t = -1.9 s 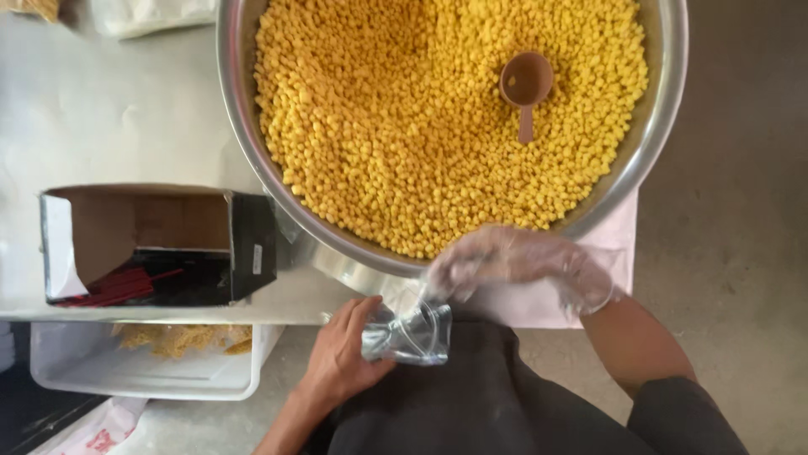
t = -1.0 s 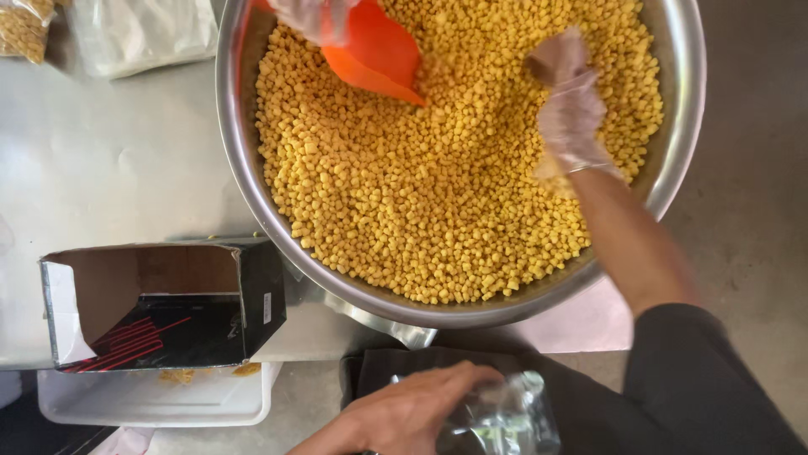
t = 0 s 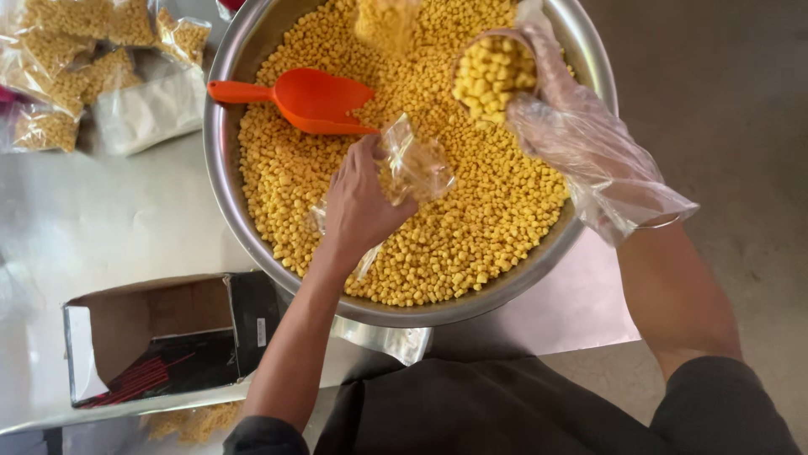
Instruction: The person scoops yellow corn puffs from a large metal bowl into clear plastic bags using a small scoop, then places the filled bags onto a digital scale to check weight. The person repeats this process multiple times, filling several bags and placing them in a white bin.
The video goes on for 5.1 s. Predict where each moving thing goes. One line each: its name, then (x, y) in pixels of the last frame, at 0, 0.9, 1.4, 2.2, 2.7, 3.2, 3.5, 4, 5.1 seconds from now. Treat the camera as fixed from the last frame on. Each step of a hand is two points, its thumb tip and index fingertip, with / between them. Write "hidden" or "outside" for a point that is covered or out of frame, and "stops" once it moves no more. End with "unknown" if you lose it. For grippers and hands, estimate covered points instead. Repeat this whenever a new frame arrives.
small brown measuring scoop: (495, 73) (503, 34) (438, 176) (492, 64) (492, 35) (481, 41) (484, 76) hidden (467, 135)
clear plastic zip bag: (398, 177) (394, 129) (381, 132) (450, 137) (454, 122) (454, 119) (435, 131) (435, 193) (434, 227)
left hand: (415, 199)/(374, 136) (418, 159)/(358, 86) (405, 172)/(337, 83) (462, 166)/(419, 88) (466, 154)/(412, 83) (467, 156)/(412, 80) (455, 166)/(386, 97) (427, 236)/(395, 158) (443, 221)/(440, 213)
right hand: (516, 121)/(531, 18) (507, 61)/(526, 27) (447, 185)/(428, 150) (530, 86)/outside (529, 88)/(500, 36) (519, 85)/outside (483, 103)/(485, 36) (457, 163)/(439, 135) (475, 161)/(468, 140)

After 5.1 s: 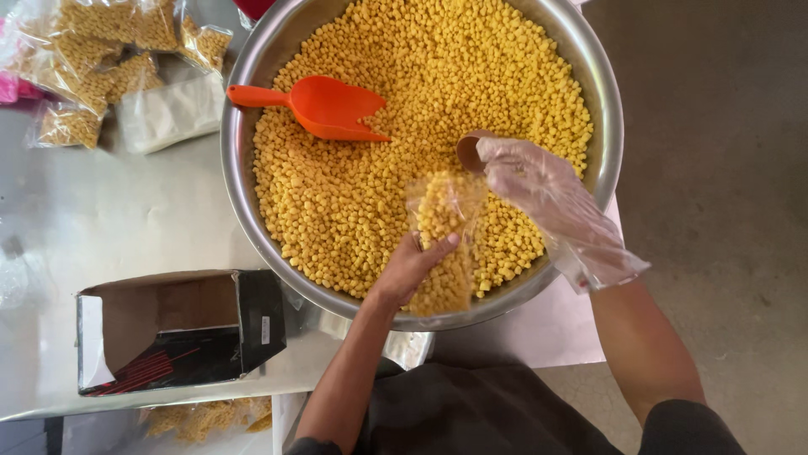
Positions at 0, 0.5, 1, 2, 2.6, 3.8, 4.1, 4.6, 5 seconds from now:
clear plastic zip bag: (443, 240) (456, 230) (430, 227) (315, 364) (55, 369) (122, 325) (122, 325) (122, 325) (131, 318)
left hand: (453, 234)/(450, 226) (456, 267)/(460, 222) (444, 268)/(441, 231) (313, 359)/(294, 318) outside outside outside outside (166, 454)/outside
right hand: (489, 180)/(482, 159) (477, 222)/(475, 210) (476, 261)/(471, 247) (328, 346)/(311, 330) (57, 341)/(50, 332) (131, 296)/(116, 275) (129, 289)/(109, 272) (114, 288)/(99, 277) (157, 284)/(155, 273)

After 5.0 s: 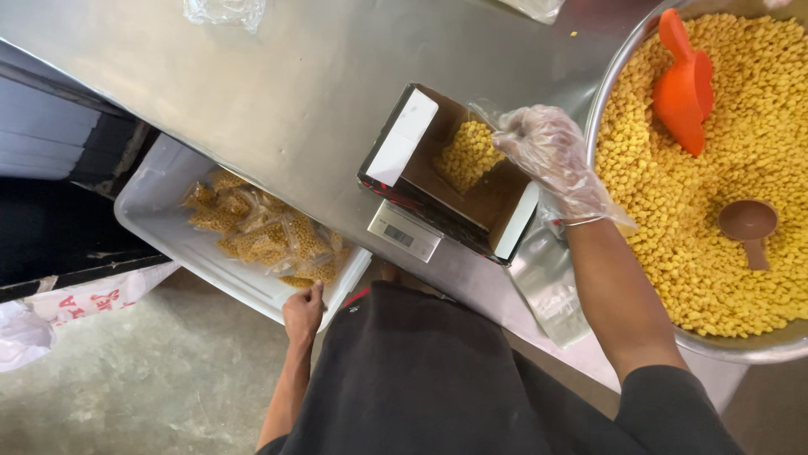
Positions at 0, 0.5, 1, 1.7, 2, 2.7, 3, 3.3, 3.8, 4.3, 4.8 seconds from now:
clear plastic zip bag: (471, 150) (538, 226) (672, 296) (660, 281) (652, 276) (651, 278) (665, 279) (650, 296) (603, 328) (333, 327) hidden
left hand: (323, 273)/(324, 289) (537, 222)/(536, 194) (666, 271)/(661, 253) (641, 264)/(638, 247) (642, 255)/(642, 238) (665, 258)/(656, 245) (652, 252)/(654, 240) (631, 257)/(638, 247) (589, 330)/(581, 317) (325, 317)/(320, 302) (539, 321)/(542, 302)
right hand: (503, 136)/(507, 125) (580, 222)/(587, 208) (697, 282)/(708, 268) (693, 275)/(705, 261) (684, 274)/(687, 255) (677, 271)/(682, 246) (717, 275)/(713, 260) (719, 279)/(717, 262) (642, 326)/(643, 314) (494, 298)/(487, 292) (561, 357)/(558, 346)

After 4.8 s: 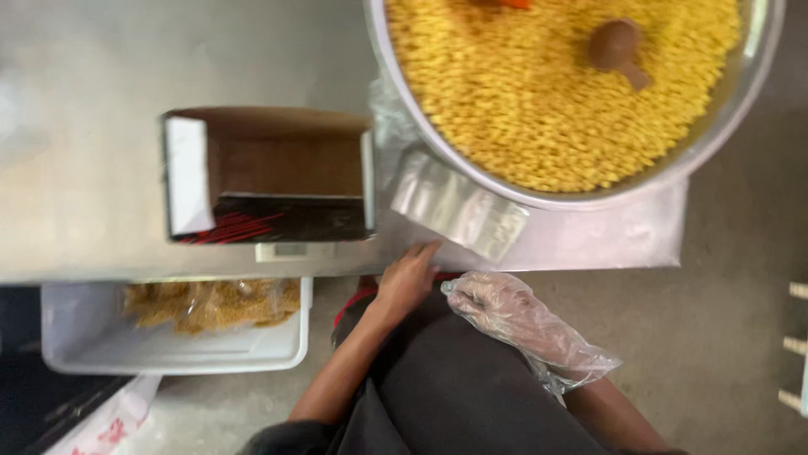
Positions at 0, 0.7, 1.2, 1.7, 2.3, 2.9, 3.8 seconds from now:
clear plastic zip bag: hidden hidden (492, 227) (521, 239) (532, 246) (516, 237) (495, 262)
left hand: (442, 263)/(439, 242) (525, 217)/(498, 188) (511, 227)/(495, 232) (542, 256)/(528, 257) (535, 264)/(523, 269) (556, 262)/(547, 267) (550, 299)/(557, 244)
right hand: (450, 298)/(449, 287) (588, 254)/(580, 248) (581, 241)/(572, 235) (549, 236)/(537, 248) (558, 260)/(567, 258) (537, 232)/(525, 248) (502, 296)/(479, 271)

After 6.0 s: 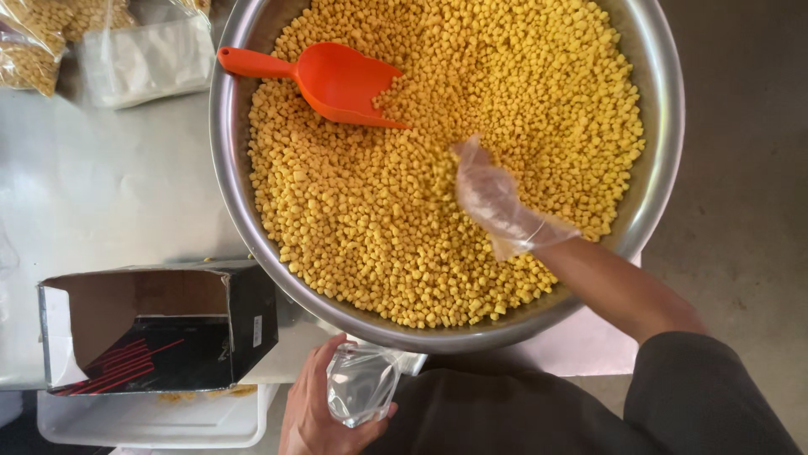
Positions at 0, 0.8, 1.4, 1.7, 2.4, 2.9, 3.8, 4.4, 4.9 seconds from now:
small brown measuring scoop: hidden (508, 148) (541, 100) (542, 107) (528, 174) (525, 177) (469, 202) (377, 264) (323, 242)
clear plastic zip bag: (361, 383) (410, 212) (462, 166) (460, 160) (422, 150) (384, 194) (319, 307) (280, 338) (233, 374)
left hand: (390, 412)/(337, 335) (451, 224)/(421, 157) (495, 182)/(454, 114) (487, 175)/(444, 101) (458, 177)/(393, 100) (429, 222)/(350, 145) (374, 329)/(272, 262) (342, 353)/(219, 286) (303, 381)/(162, 329)
right hand: (449, 164)/(448, 151) (529, 161)/(521, 144) (544, 165)/(548, 102) (552, 157)/(545, 117) (560, 171)/(554, 143) (541, 211)/(554, 164) (477, 231)/(471, 187) (406, 271)/(401, 266) (360, 253)/(371, 262)

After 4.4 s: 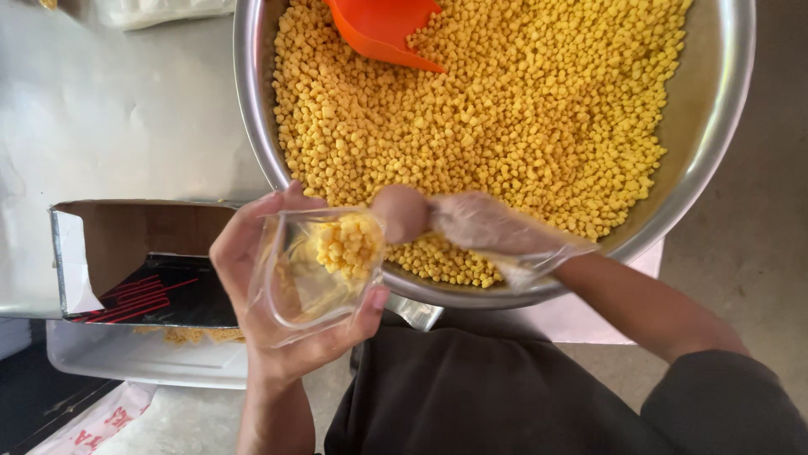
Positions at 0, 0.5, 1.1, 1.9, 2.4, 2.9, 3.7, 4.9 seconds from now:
small brown measuring scoop: (401, 214) (350, 184) (399, 154) (486, 228) (517, 187) (592, 76) (571, 126) (508, 137)
clear plastic zip bag: (323, 267) (277, 297) (279, 310) (317, 298) (357, 291) (418, 258) (450, 173) (469, 116)
left hand: (384, 288)/(261, 204) (348, 311)/(203, 242) (348, 326)/(212, 257) (377, 322)/(263, 243) (412, 313)/(316, 233) (444, 284)/(396, 198) (468, 206)/(440, 119) (489, 136)/(461, 55)
right hand: (434, 222)/(427, 218) (391, 197)/(399, 209) (434, 185)/(430, 186) (525, 225)/(532, 228) (540, 199)/(548, 202) (588, 87)/(598, 60) (571, 160)/(559, 99) (535, 159)/(525, 123)

